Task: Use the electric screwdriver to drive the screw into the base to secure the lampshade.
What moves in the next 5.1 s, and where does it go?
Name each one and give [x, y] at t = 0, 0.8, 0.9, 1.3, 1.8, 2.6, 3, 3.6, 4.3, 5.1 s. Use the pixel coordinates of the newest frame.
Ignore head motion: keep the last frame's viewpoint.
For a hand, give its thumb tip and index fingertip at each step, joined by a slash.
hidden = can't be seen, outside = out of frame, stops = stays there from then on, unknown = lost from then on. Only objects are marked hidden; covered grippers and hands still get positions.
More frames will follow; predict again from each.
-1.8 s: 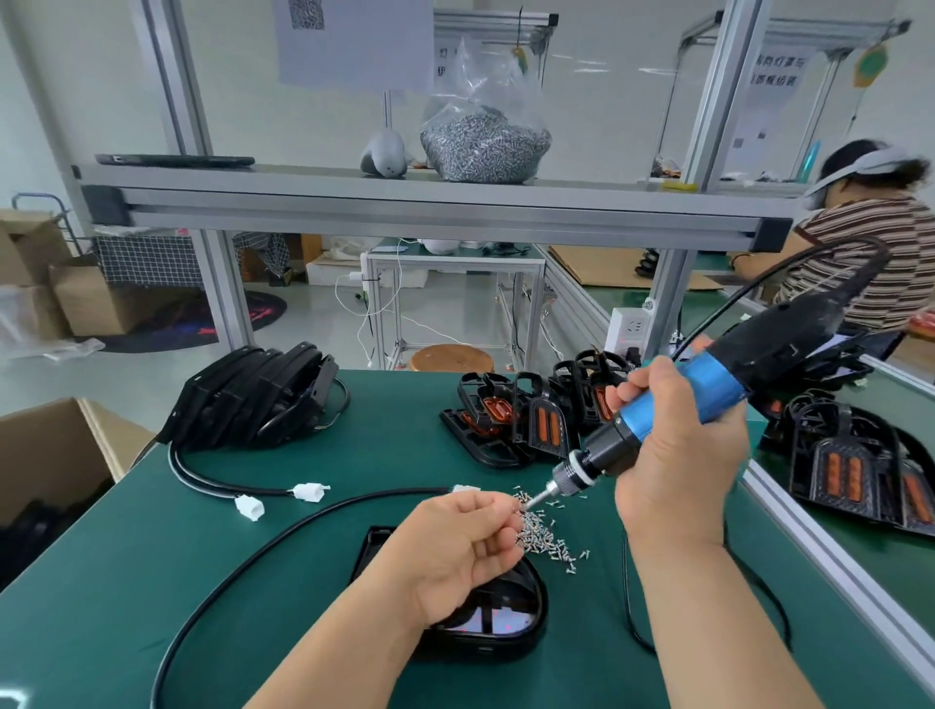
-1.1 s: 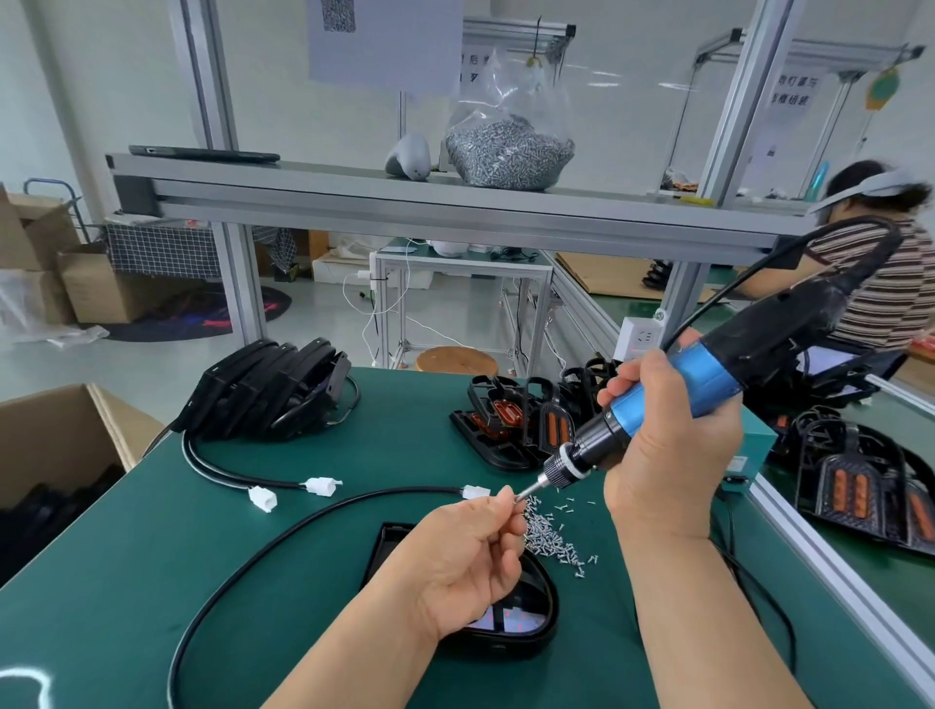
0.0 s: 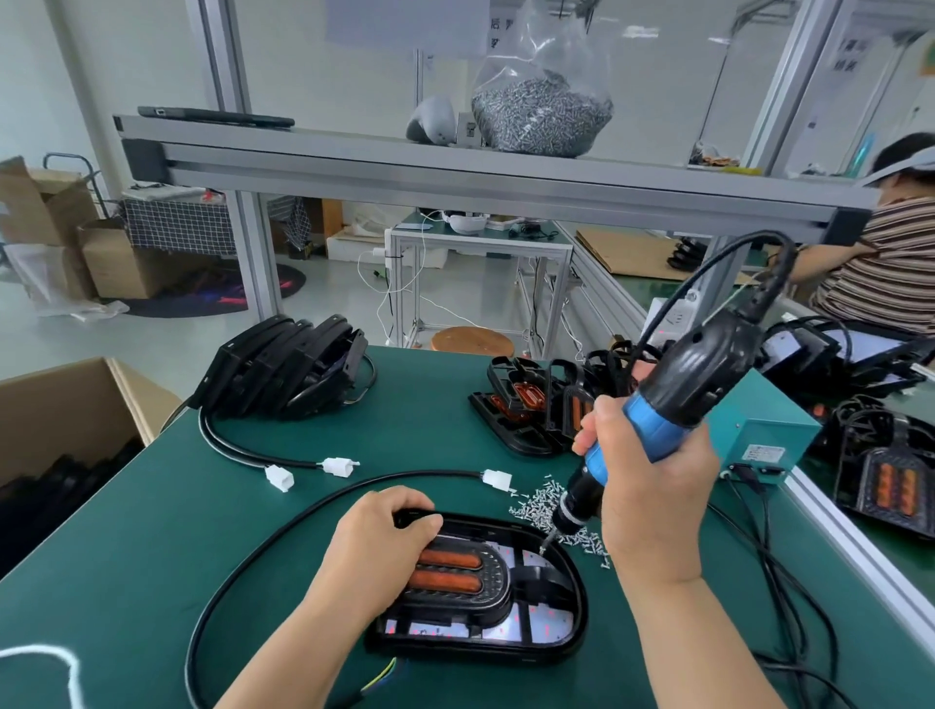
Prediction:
blue and black electric screwdriver: [654, 424] [602, 428] [598, 431] [615, 423] [661, 400] [657, 395] [660, 399] [643, 399] [587, 426] [551, 425]
left hand: [434, 510]/[437, 510] [434, 509]/[439, 505] [434, 510]/[439, 506] [439, 508]/[444, 503] [518, 548]/[496, 544] [484, 534]/[481, 524] [481, 534]/[481, 528] [486, 542]/[486, 529] [484, 538]/[470, 486] [483, 535]/[468, 486]
right hand: [601, 400]/[619, 404] [544, 416]/[569, 409] [540, 421]/[562, 409] [558, 403]/[579, 391] [606, 366]/[633, 362] [602, 371]/[624, 360] [603, 372]/[625, 361] [583, 375]/[606, 363] [525, 418]/[552, 403] [493, 422]/[520, 416]

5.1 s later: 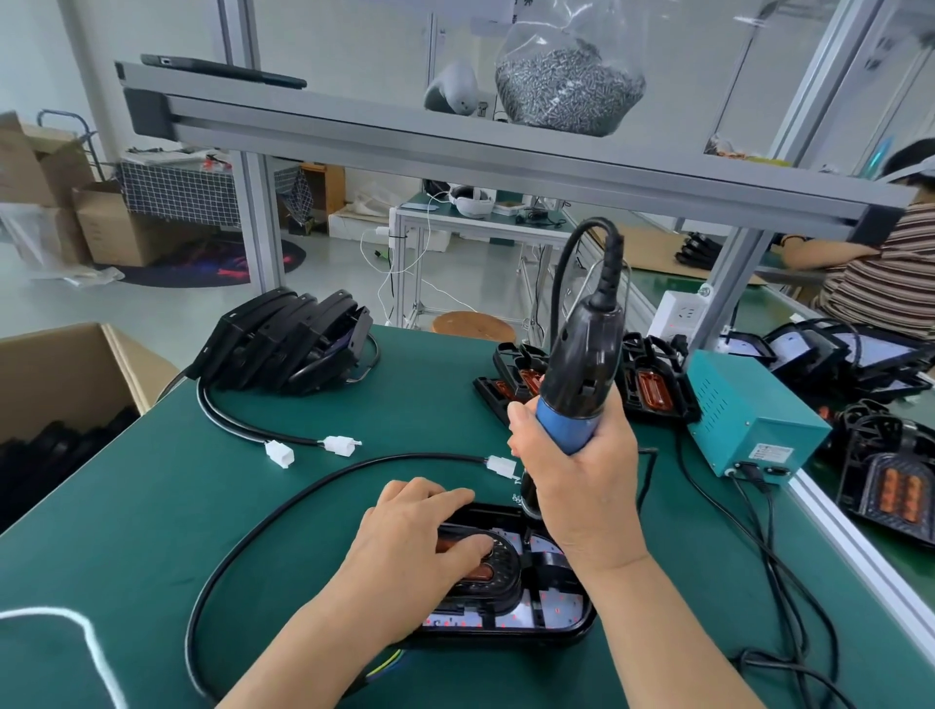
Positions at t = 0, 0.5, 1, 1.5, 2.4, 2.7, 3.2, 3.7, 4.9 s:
blue and black electric screwdriver: [571, 412] [630, 395] [725, 405] [704, 404] [724, 417] [731, 416] [753, 396] [811, 386] [625, 422]
black lamp with orange strips and cable: [488, 576] [491, 576] [509, 587] [509, 587] [509, 587] [509, 587] [509, 587] [509, 587] [485, 578]
small silver screw: hidden hidden hidden hidden hidden [520, 463] [519, 472] [531, 493] hidden
left hand: [488, 521]/[473, 472] [491, 529]/[477, 481] [515, 471]/[527, 472] [520, 474]/[522, 476] [549, 477]/[539, 472] [503, 458]/[523, 471] [507, 470]/[519, 483] [522, 496]/[537, 507] [449, 514]/[448, 489]
right hand: [511, 406]/[539, 402] [570, 375]/[597, 369] [665, 378]/[700, 382] [646, 375]/[676, 382] [667, 381]/[697, 385] [676, 375]/[725, 371] [697, 352]/[746, 340] [750, 334]/[705, 353] [555, 418]/[580, 406]

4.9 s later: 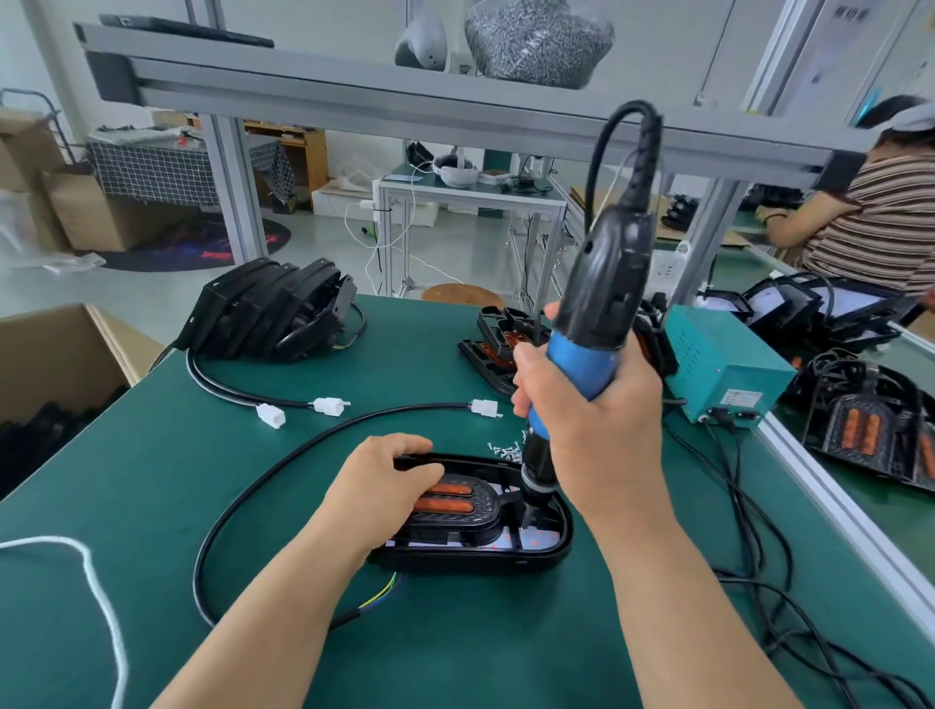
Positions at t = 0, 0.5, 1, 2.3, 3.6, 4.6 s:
blue and black electric screwdriver: [584, 354] [564, 367] [529, 379] [685, 336] [708, 296] [663, 319]
black lamp with orange strips and cable: [467, 513] [466, 512] [464, 513] [512, 529] stops
small silver screw: hidden hidden hidden hidden [496, 419] [491, 445]
left hand: [434, 460]/[433, 439] [434, 464]/[434, 439] [432, 463]/[434, 438] [487, 446]/[497, 434] [506, 410]/[502, 431] [441, 446]/[417, 479]
right hand: [520, 352]/[545, 343] [503, 366]/[527, 359] [465, 391]/[498, 388] [630, 308]/[657, 305] [652, 256]/[696, 236] [609, 287]/[647, 261]

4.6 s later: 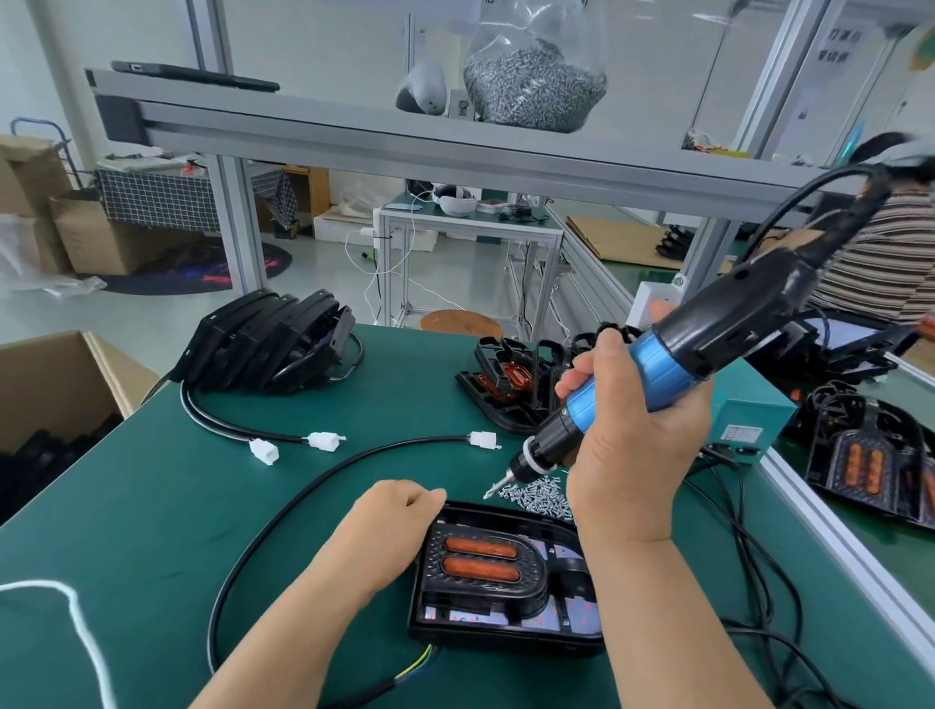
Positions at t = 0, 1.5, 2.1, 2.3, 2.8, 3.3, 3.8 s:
blue and black electric screwdriver: [662, 367] [491, 385] [572, 364] [628, 364] [643, 377] [652, 378] [679, 352]
black lamp with orange strips and cable: [508, 576] [490, 585] [503, 576] [512, 569] stops
left hand: [437, 485]/[412, 521] [430, 491]/[439, 518] [430, 492]/[424, 527] [446, 473]/[407, 506] [489, 474]/[495, 472] [493, 447]/[497, 455] [446, 464]/[458, 453]
right hand: [606, 334]/[645, 308] [426, 378]/[458, 377] [509, 342]/[537, 328] [579, 333]/[613, 323] [595, 346]/[621, 345] [605, 344]/[634, 341] [626, 314]/[665, 300]

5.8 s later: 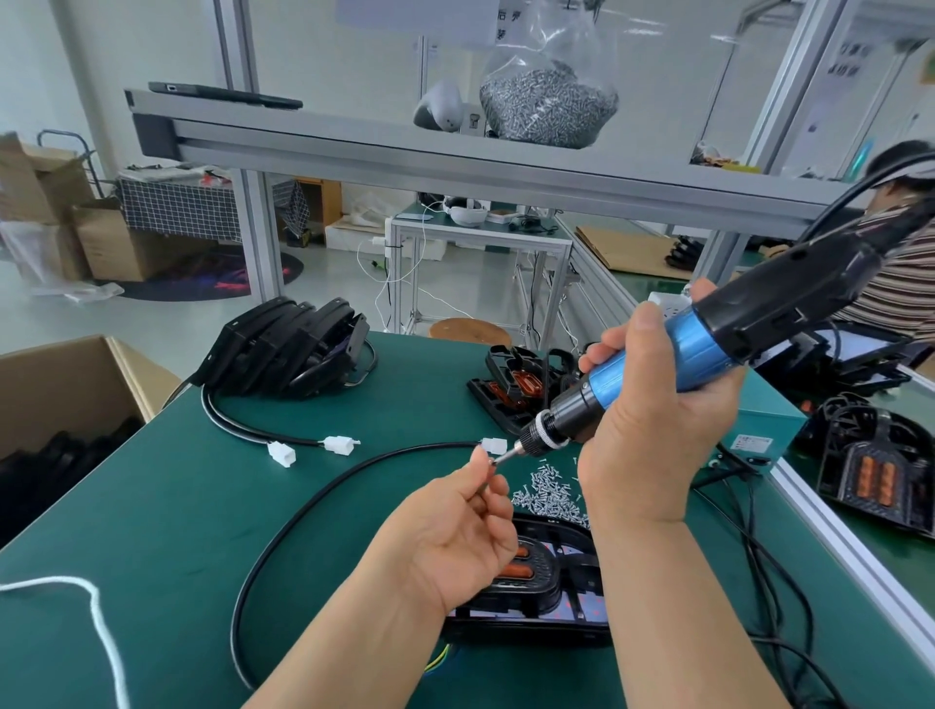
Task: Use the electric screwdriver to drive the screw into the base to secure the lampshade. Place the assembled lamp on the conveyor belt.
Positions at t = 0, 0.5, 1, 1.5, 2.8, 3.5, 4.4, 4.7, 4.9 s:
blue and black electric screwdriver: hidden [695, 346] [680, 345] [595, 374] [494, 441] [485, 459] [692, 483] [684, 526] [686, 549]
black lamp with orange strips and cable: [529, 579] [529, 579] [529, 579] [525, 577] [486, 591] [582, 566] [491, 542] stops
small silver screw: [491, 463] [495, 463] [500, 465] [469, 548] hidden hidden hidden hidden hidden
left hand: [495, 451]/[501, 474] [502, 464]/[507, 481] [493, 451]/[509, 481] [468, 503]/[461, 517] [459, 489]/[462, 502] [462, 522]/[482, 473] [421, 479]/[438, 470] stops

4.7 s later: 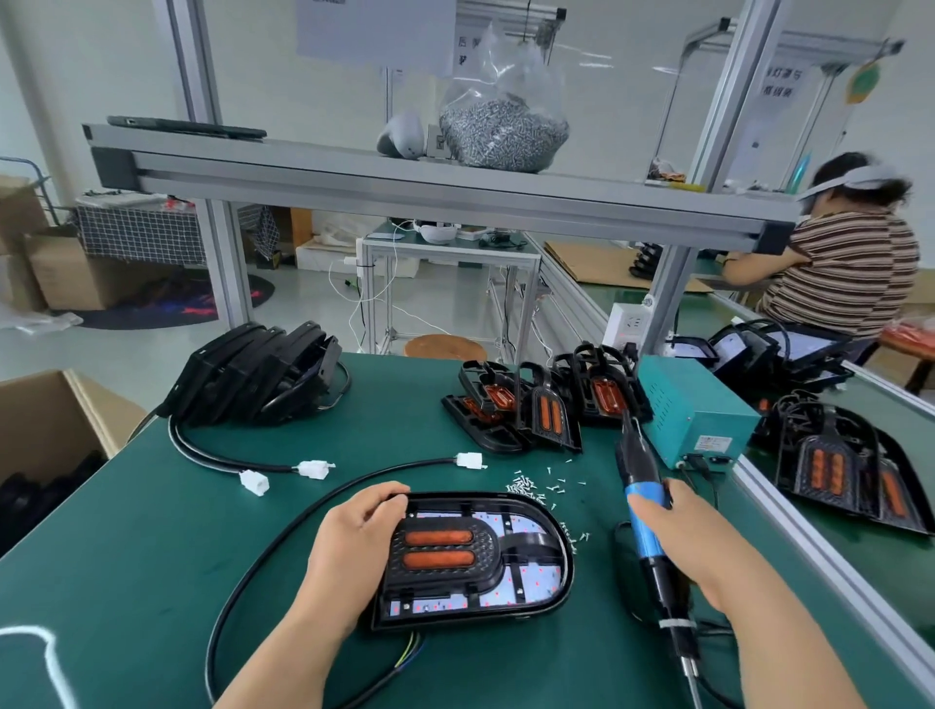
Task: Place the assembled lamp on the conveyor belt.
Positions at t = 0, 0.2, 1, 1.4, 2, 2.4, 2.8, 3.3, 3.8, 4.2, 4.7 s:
blue and black electric screwdriver: [652, 526] [656, 549] [660, 559] stops
black lamp with orange strips and cable: [467, 557] [467, 557] [464, 522] [481, 533] [464, 549] [465, 458] [464, 472] [660, 423] outside outside outside
left hand: [398, 498]/[414, 486] [399, 495]/[415, 484] [383, 494]/[397, 497] [287, 545]/[265, 563] [362, 448]/[397, 441] [337, 355]/[364, 346] [395, 345]/[410, 356] [577, 332]/[622, 352] [860, 439]/[841, 406] outside outside
right hand: [628, 493]/[637, 499] [620, 519]/[656, 505] [460, 517]/[446, 517] [513, 511]/[474, 514] [490, 458]/[480, 399] [502, 390]/[461, 419] [511, 409]/[468, 412] [725, 385]/[665, 388] outside outside unknown

